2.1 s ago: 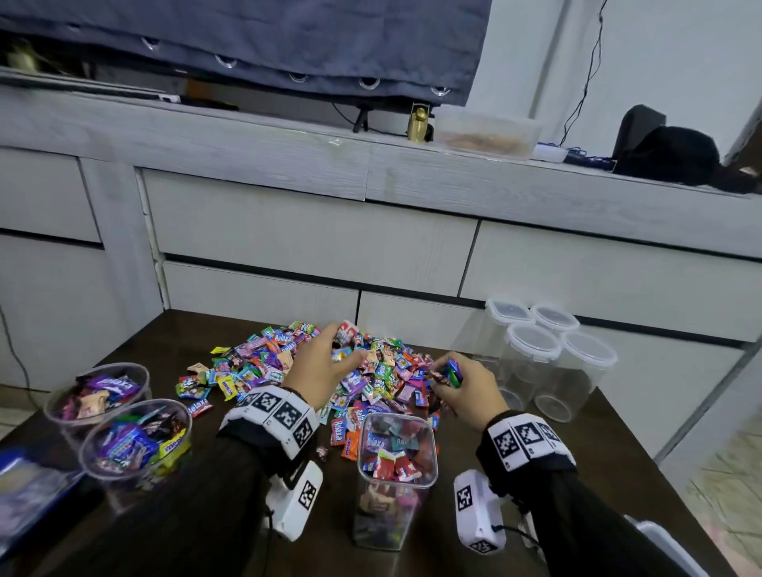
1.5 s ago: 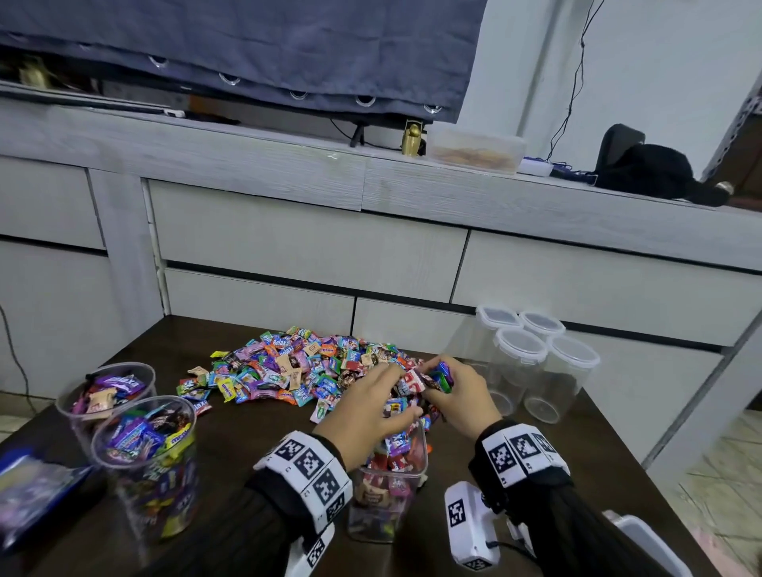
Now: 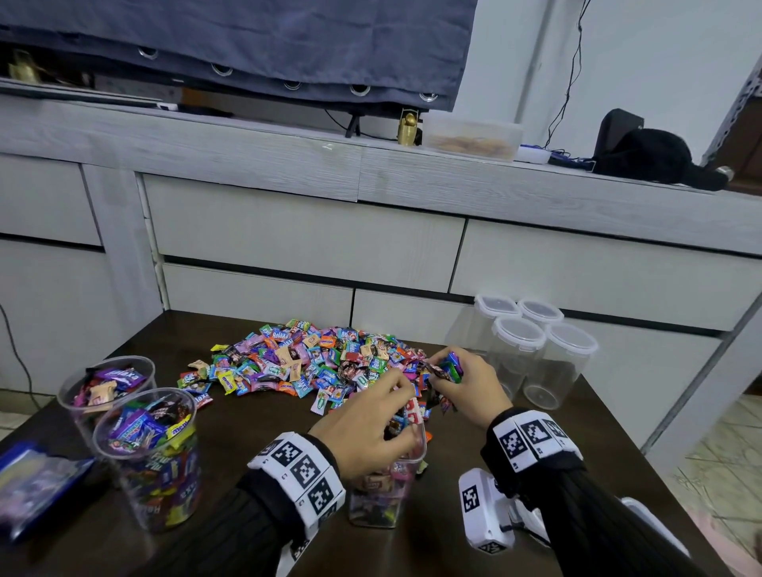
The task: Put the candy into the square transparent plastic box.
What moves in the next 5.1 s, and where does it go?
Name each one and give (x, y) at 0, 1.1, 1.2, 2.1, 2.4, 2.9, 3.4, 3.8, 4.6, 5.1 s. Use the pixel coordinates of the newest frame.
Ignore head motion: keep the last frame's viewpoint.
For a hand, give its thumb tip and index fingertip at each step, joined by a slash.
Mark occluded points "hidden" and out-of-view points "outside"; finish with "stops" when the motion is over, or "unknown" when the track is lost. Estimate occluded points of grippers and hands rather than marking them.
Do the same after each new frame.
square transparent plastic box: (385, 478) (385, 462) (383, 462) (383, 467) (384, 465) (384, 465) (374, 459) stops
handful of wrapped candies: (408, 413) (388, 433) (388, 433) hidden hidden hidden hidden hidden hidden hidden
handful of wrapped candies: (448, 368) (426, 361) (408, 371) (394, 408) (394, 419) (380, 437) (374, 428) stops
left hand: (421, 426)/(415, 412) (403, 479)/(385, 372) (394, 482)/(376, 376) (397, 476)/(389, 407) (396, 476)/(389, 407) (394, 477)/(386, 413) (383, 477)/(374, 394) (381, 469)/(373, 390) (378, 459)/(374, 392) (379, 459)/(373, 393)
right hand: (428, 375)/(429, 364) (404, 365)/(405, 354) (387, 381)/(386, 368) (394, 414)/(375, 401) (381, 405)/(376, 398) (384, 429)/(382, 424) (418, 439)/(453, 395) (380, 456)/(406, 407) unknown

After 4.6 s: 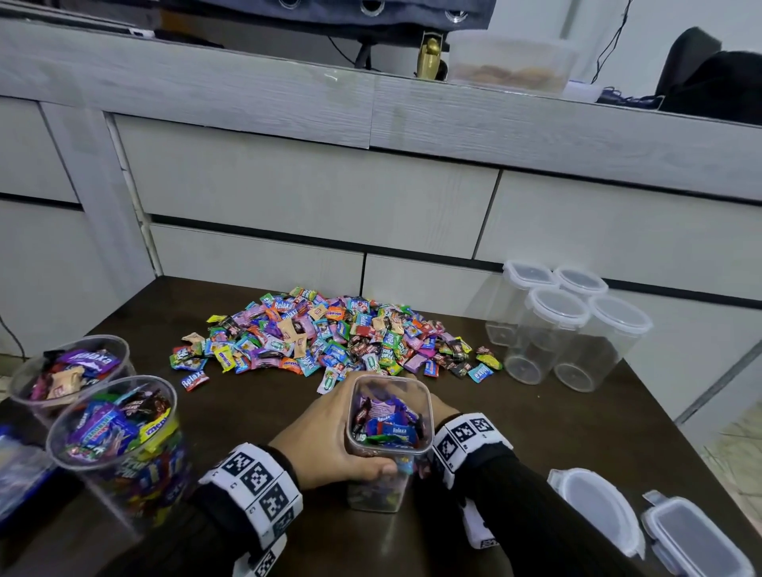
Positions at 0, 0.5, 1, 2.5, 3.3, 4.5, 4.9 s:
square transparent plastic box: (386, 445) (385, 445) (387, 446) (391, 451) (388, 457) (336, 372) (254, 378)
small bunch of wrapped candies: hidden hidden hidden (404, 409) (381, 418) hidden hidden
left hand: (396, 463)/(390, 380) (397, 463)/(389, 381) (399, 465)/(389, 388) (408, 470)/(397, 389) (409, 468)/(399, 390) (334, 505)/(316, 438) (329, 516)/(323, 435)

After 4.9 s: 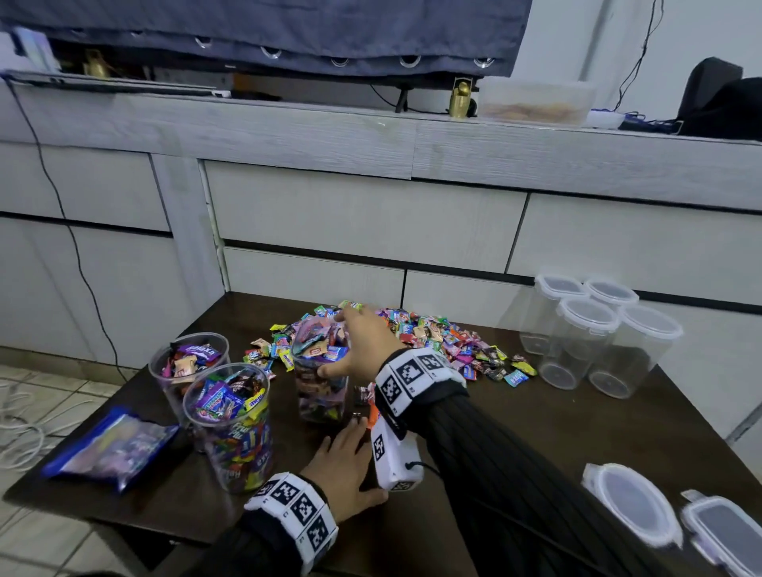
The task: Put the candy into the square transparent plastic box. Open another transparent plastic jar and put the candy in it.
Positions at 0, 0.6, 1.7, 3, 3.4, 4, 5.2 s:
square transparent plastic box: (323, 370) (283, 377) stops
round transparent plastic jar: (573, 346) (573, 346) (564, 353) (434, 468) (433, 466) (443, 470) (441, 466)
round clip-on plastic lid: (588, 314) (588, 314) (570, 319) (442, 423) (441, 422) (452, 424) (449, 420)
left hand: (385, 492)/(376, 424) (381, 492)/(369, 428) (418, 473)/(410, 431) (453, 493)/(440, 411) (444, 490)/(446, 413) (449, 484)/(437, 397) (462, 486)/(448, 402)
right hand: (319, 371)/(336, 318) (306, 367)/(322, 318) (554, 342)/(580, 310) (436, 364)/(448, 387) (449, 374)/(449, 388) (451, 407)/(484, 428) (465, 365)/(486, 394)

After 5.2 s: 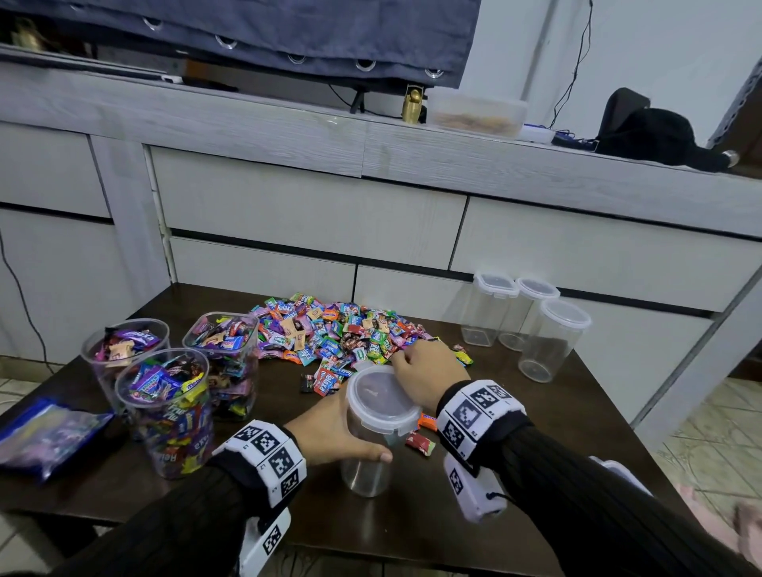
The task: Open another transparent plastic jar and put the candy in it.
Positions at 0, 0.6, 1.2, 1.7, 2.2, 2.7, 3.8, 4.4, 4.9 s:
round clip-on plastic lid: (382, 399) (382, 389) (381, 397) (383, 395) (376, 387) (535, 449) (535, 472) stops
left hand: (391, 455)/(385, 384) (399, 445)/(372, 371) (397, 444)/(391, 389) (397, 445)/(392, 387) (391, 453)/(388, 387) (397, 484)/(390, 401) (372, 368)/(352, 349) (354, 342)/(320, 323) (368, 357)/(355, 334)
right hand: (400, 349)/(417, 374) (392, 381)/(416, 418) (393, 382)/(423, 418) (389, 369)/(409, 353) (357, 405)/(367, 352) (508, 460)/(536, 422) (392, 392)/(425, 347) (361, 354)/(381, 319) (389, 362)/(391, 339)

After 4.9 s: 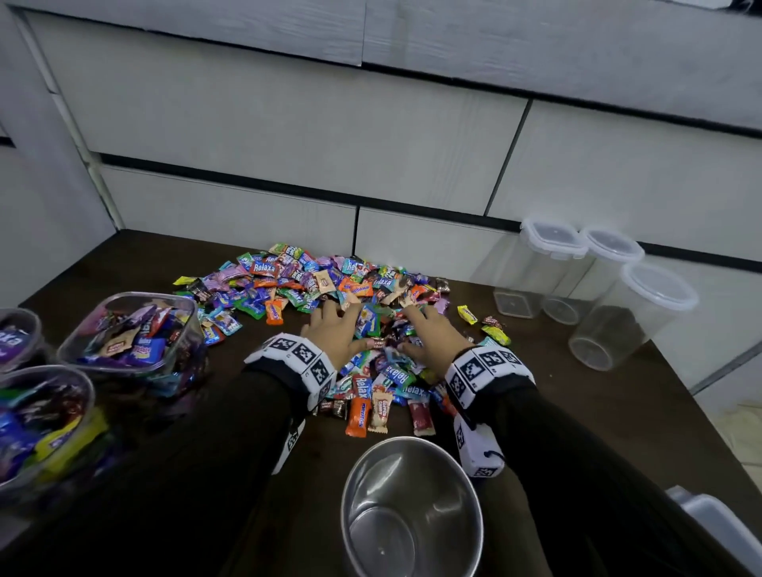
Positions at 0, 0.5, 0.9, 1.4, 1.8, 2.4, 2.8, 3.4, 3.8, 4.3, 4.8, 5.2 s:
round transparent plastic jar: (407, 518) (407, 518) (407, 518) (407, 518) (407, 518) (407, 518) (407, 518) (407, 518) (407, 518) (407, 518) (390, 490) (383, 477)
handful of wrapped candies: (348, 327) (342, 318) (349, 314) (348, 302) (422, 399) (442, 389) (439, 424) (435, 406) (419, 421) (378, 532) stops
handful of wrapped candies: (411, 333) (428, 329) (445, 325) (462, 329) (472, 325) (479, 328) (487, 327) (479, 331) (480, 328) (479, 307) (406, 352) (392, 377)
left hand: (372, 338)/(354, 304) (360, 327)/(348, 314) (367, 319)/(353, 308) (371, 306)/(357, 299) (461, 394)/(449, 396) (459, 390)/(452, 372) (459, 430)/(449, 400) (442, 413)/(433, 381) (448, 414)/(434, 387) (471, 439)/(448, 393) (424, 503)/(404, 364) (408, 479)/(402, 373)
right hand: (399, 344)/(402, 311) (420, 346)/(423, 323) (440, 337)/(436, 319) (457, 356)/(457, 343) (467, 368)/(460, 344) (484, 368)/(472, 343) (480, 353)/(481, 342) (473, 354)/(470, 344) (474, 353)/(471, 342) (468, 333)/(468, 321) (387, 410)/(379, 391) (362, 432)/(364, 401)

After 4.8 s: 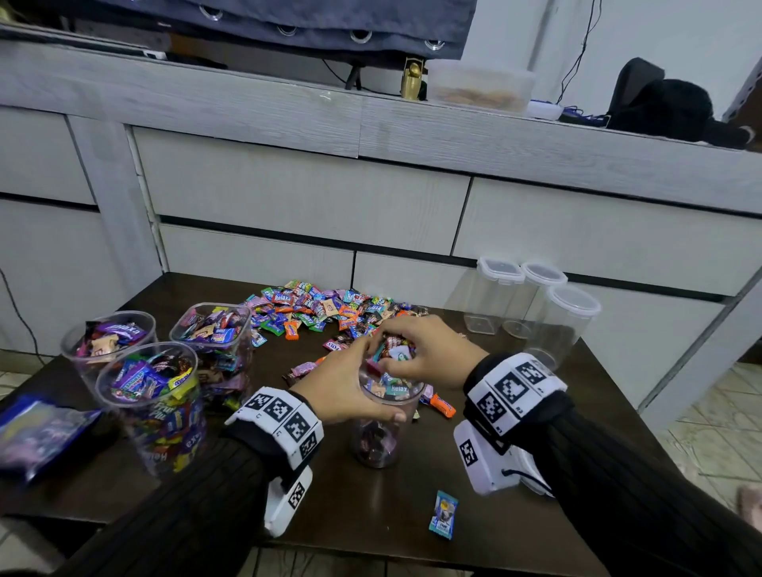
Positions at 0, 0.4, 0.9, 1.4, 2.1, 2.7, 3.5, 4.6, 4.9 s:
handful of wrapped candies: (394, 350) (384, 370) (378, 437) stops
handful of wrapped candies: hidden hidden hidden hidden hidden (350, 345) (342, 333) (411, 337) (415, 344)
handful of wrapped candies: hidden hidden hidden hidden hidden (396, 339) (420, 340) (438, 307) (443, 303)
left hand: (405, 420)/(391, 344) (395, 416)/(390, 351) (395, 421)/(390, 356) (343, 335)/(341, 337) (357, 392)/(320, 338) (370, 370)/(365, 332) (355, 328)/(343, 319) (420, 347)/(419, 330) (420, 357)/(420, 337)
right hand: (380, 362)/(375, 353) (365, 377)/(365, 360) (360, 373)/(374, 360) (437, 502)/(445, 454) (399, 395)/(433, 346) (377, 368)/(381, 335) (413, 347)/(411, 340) (427, 313)/(425, 303) (434, 310)/(434, 303)

